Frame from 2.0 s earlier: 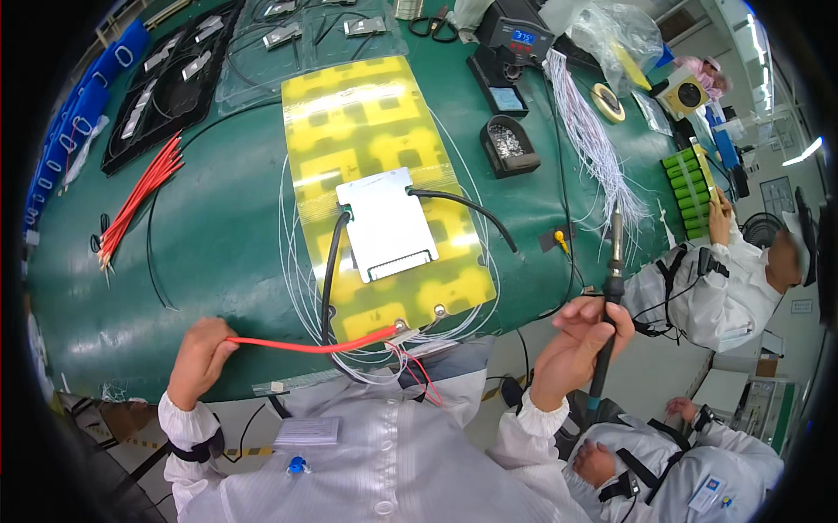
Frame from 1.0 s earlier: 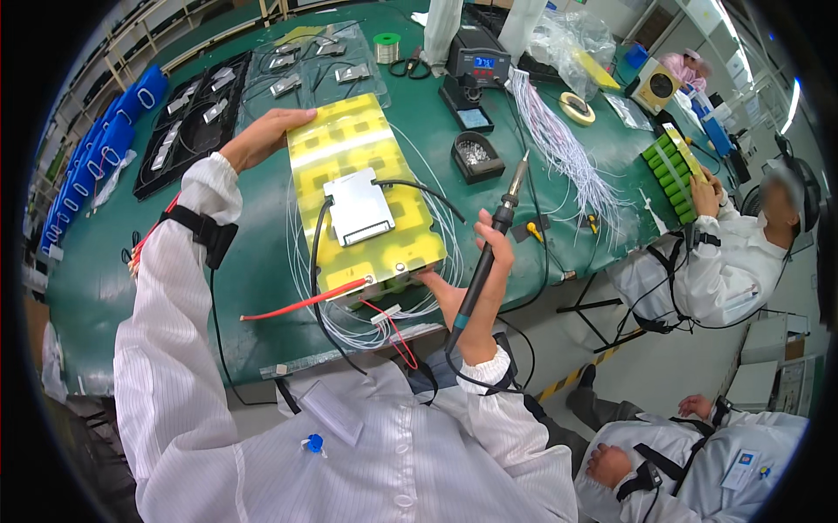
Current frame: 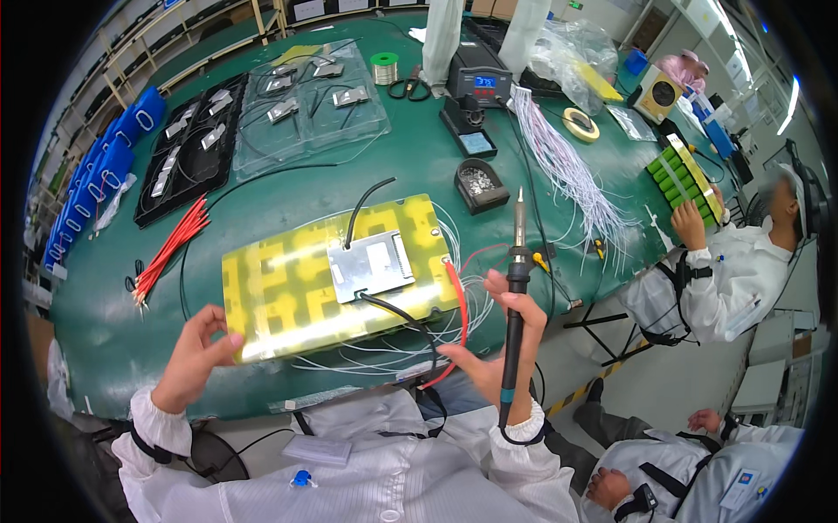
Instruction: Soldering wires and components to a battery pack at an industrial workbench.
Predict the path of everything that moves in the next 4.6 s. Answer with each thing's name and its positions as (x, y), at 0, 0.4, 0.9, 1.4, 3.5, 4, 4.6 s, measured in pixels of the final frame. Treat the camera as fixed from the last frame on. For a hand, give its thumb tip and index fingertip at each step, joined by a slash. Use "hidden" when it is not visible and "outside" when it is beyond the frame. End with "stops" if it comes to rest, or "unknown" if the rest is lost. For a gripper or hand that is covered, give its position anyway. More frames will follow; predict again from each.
yellow battery pack: (340, 277) (343, 295) (346, 302) (351, 296) stops
soldering iron: (516, 298) (528, 270) (522, 239) (550, 237) (473, 221) (445, 227) (445, 230)
thick red wire: (463, 320) (474, 296) (481, 278) (415, 265) stops
short black wire: (361, 203) (357, 212) (342, 218) (339, 226) (354, 238) (350, 239) (346, 235)
left hand: (239, 337)/(238, 324) (239, 364)/(240, 324) (255, 403)/(249, 326) (307, 183)/(317, 194) (366, 196)/(374, 191) (365, 197)/(373, 187) (365, 195)/(373, 184)
right hand: (438, 352)/(504, 298) (451, 312)/(517, 257) (454, 278)/(512, 224) (490, 277)/(545, 233) (458, 208)/(482, 203) (424, 213)/(443, 204) (423, 212)/(440, 205)

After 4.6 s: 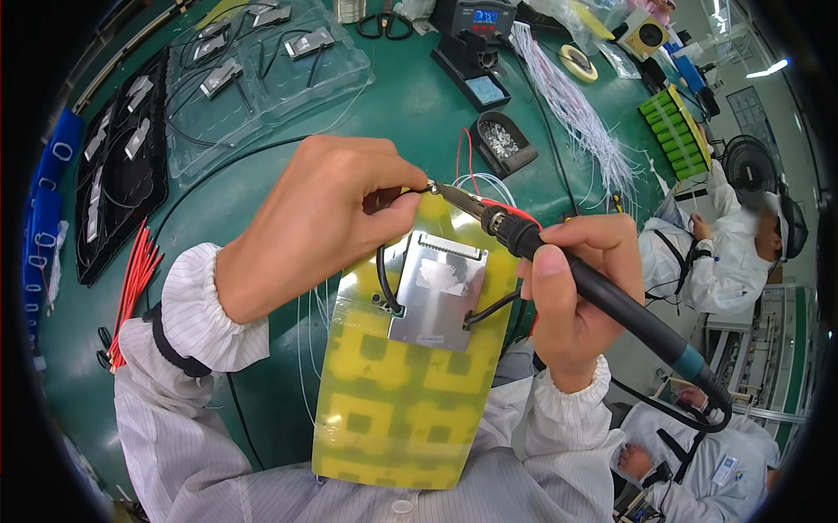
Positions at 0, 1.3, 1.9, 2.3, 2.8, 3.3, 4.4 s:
soldering iron: (576, 275) (573, 267) (574, 256) (570, 261) (559, 263) (559, 260) (575, 260)

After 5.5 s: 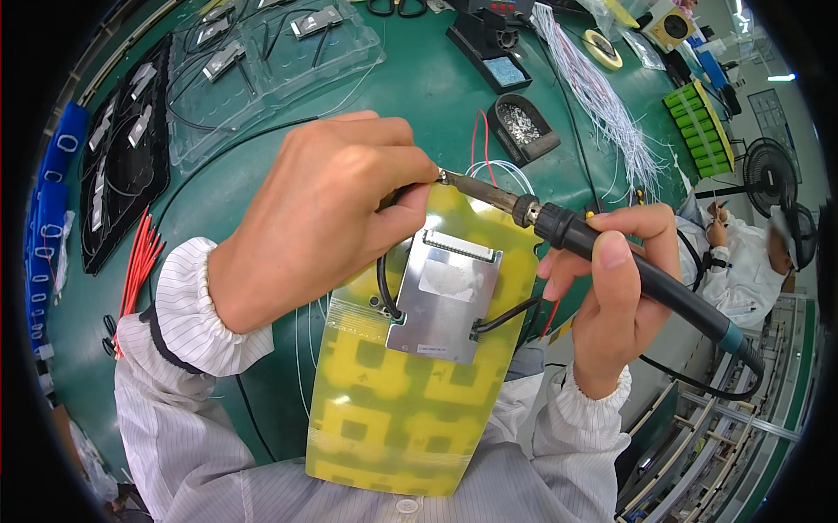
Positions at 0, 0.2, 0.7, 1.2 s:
right hand: (606, 239)/(601, 222) (603, 241)/(600, 225) (601, 251)/(596, 232) (607, 256)/(597, 234)

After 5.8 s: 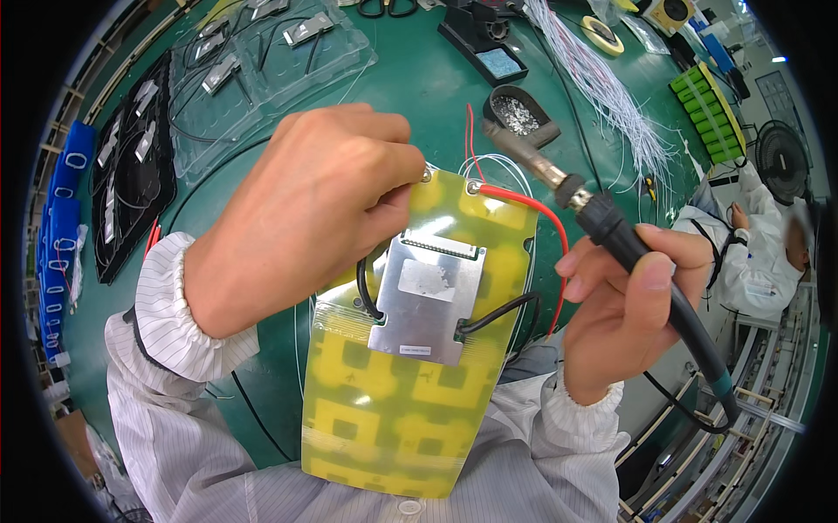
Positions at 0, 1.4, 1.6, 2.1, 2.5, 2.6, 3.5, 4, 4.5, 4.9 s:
soldering iron: (626, 246) (622, 229) (611, 217) (616, 219) (621, 221) (621, 222) (666, 176) (539, 33) (534, 51) (534, 51)
short black wire: (361, 268) (354, 262) (356, 260) (352, 264) (349, 265) (348, 265) (358, 232) stops
left hand: (387, 191)/(393, 177) (385, 189)/(399, 174) (384, 192)/(397, 178) (385, 198)/(398, 181) (383, 198)/(395, 181) (383, 197)/(396, 180) (205, 297)/(188, 300) (251, 431)/(243, 415) (266, 399)/(268, 390) (274, 406)/(268, 394)
right hand: (655, 264)/(644, 229) (629, 239)/(633, 203) (615, 220)/(612, 187) unknown

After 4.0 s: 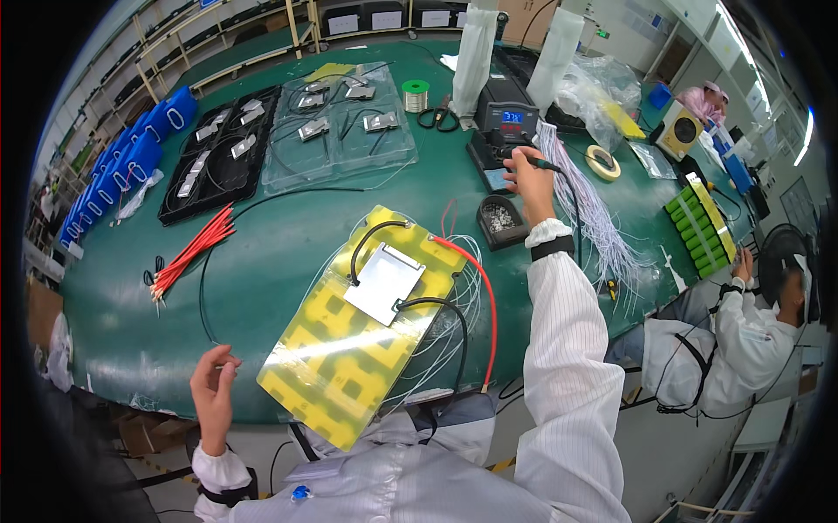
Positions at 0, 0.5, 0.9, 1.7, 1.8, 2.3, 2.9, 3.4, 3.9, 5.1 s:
left hand: (228, 364)/(229, 351) (248, 363)/(253, 359) (252, 370)/(252, 360) (250, 366)/(245, 350) (250, 365)/(245, 350) (253, 367)/(247, 350) (255, 373)/(247, 355) (339, 312)/(348, 253) (342, 286)/(360, 233) (347, 325)/(356, 256)
right hand: (515, 150)/(517, 151) (499, 193)/(488, 188) (529, 324)/(519, 318) (525, 339)/(511, 351) (525, 339)/(511, 351) (526, 339)/(511, 351) (528, 339)/(512, 352) (528, 327)/(512, 340) (523, 328)/(512, 331) (491, 334)/(494, 324)

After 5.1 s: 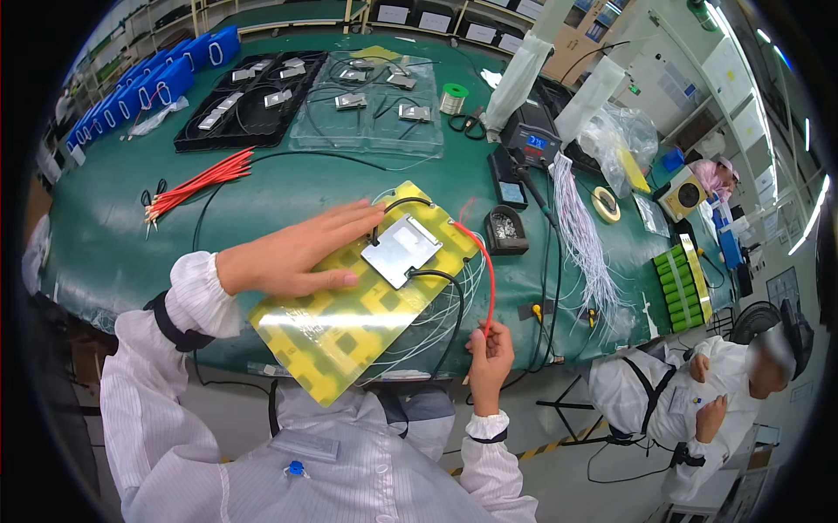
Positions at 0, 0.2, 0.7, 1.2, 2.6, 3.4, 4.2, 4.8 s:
yellow battery pack: (364, 292) (364, 292) (364, 292) (364, 292) (365, 290) (363, 259) (368, 259) (359, 265)
thick red wire: (492, 281) (493, 281) (494, 272) (494, 272) (480, 251) (422, 350) (382, 330) (296, 332)
short black wire: (395, 203) (395, 203) (395, 203) (395, 203) (394, 203) (440, 237) (435, 243) (407, 274)
left hand: (357, 282)/(381, 220) (337, 309)/(359, 229) (339, 426)/(361, 381) (297, 359)/(301, 300) (347, 396)/(255, 323) (269, 256)/(274, 173) (390, 340)/(332, 282) (301, 377)/(277, 329)
right hand: (477, 331)/(481, 323) (476, 332)/(479, 324) (485, 328)/(502, 309) (470, 309)/(479, 294) (486, 249)/(455, 242) (412, 364)/(437, 323) (459, 277)/(445, 264) (406, 374)/(420, 345)

